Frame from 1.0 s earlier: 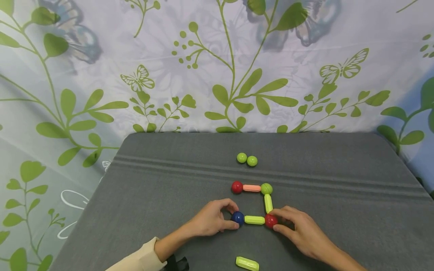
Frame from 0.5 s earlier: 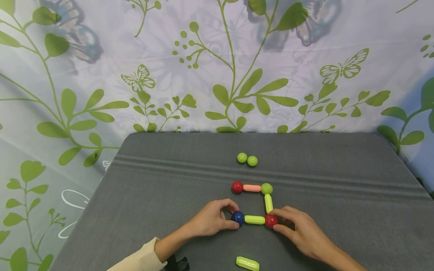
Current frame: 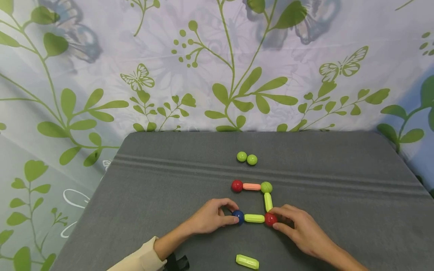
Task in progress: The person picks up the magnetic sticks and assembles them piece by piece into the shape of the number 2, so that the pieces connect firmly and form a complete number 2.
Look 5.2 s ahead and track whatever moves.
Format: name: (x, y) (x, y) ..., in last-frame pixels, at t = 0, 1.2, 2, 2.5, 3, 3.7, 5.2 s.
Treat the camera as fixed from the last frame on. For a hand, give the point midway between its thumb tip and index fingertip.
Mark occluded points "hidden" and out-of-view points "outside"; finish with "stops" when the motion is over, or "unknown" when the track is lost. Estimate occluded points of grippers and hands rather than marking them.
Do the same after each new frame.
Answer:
lime green magnetic stick: (248, 262) (248, 263) (230, 227) (230, 227) (232, 231) (235, 236) (238, 235)
left hand: (241, 218) (252, 266) (231, 230) (232, 228) (237, 234) (240, 236) (243, 234)

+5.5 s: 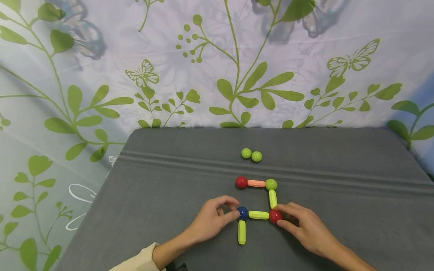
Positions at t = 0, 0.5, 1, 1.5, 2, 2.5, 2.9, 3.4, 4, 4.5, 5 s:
green magnetic ball: (246, 154) (246, 154) (246, 154) (245, 154) (242, 152) (234, 169) (233, 202) (241, 253) stops
left hand: (242, 209) (244, 151) (251, 153) (250, 152) (245, 151) (238, 168) (238, 201) (246, 255) stops

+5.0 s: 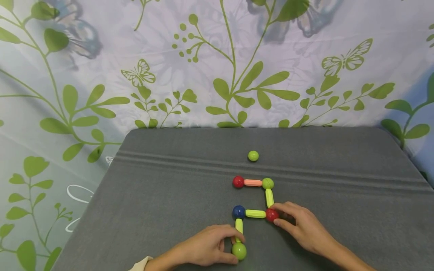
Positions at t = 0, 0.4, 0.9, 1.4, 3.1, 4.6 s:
right hand: (274, 216) (274, 216) (274, 216) (274, 217) outside (264, 258)

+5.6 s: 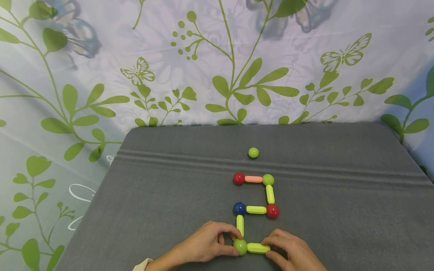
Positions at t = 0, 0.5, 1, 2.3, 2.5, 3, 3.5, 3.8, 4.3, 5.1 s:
green magnetic ball: (254, 153) (254, 153) (254, 153) (250, 152) (251, 152) (251, 171) (271, 224) (281, 238) (283, 249) (279, 251)
right hand: (266, 254) (271, 223) (272, 162) (254, 152) (255, 152) (257, 174) (275, 228) (284, 243) (287, 253) (282, 254)

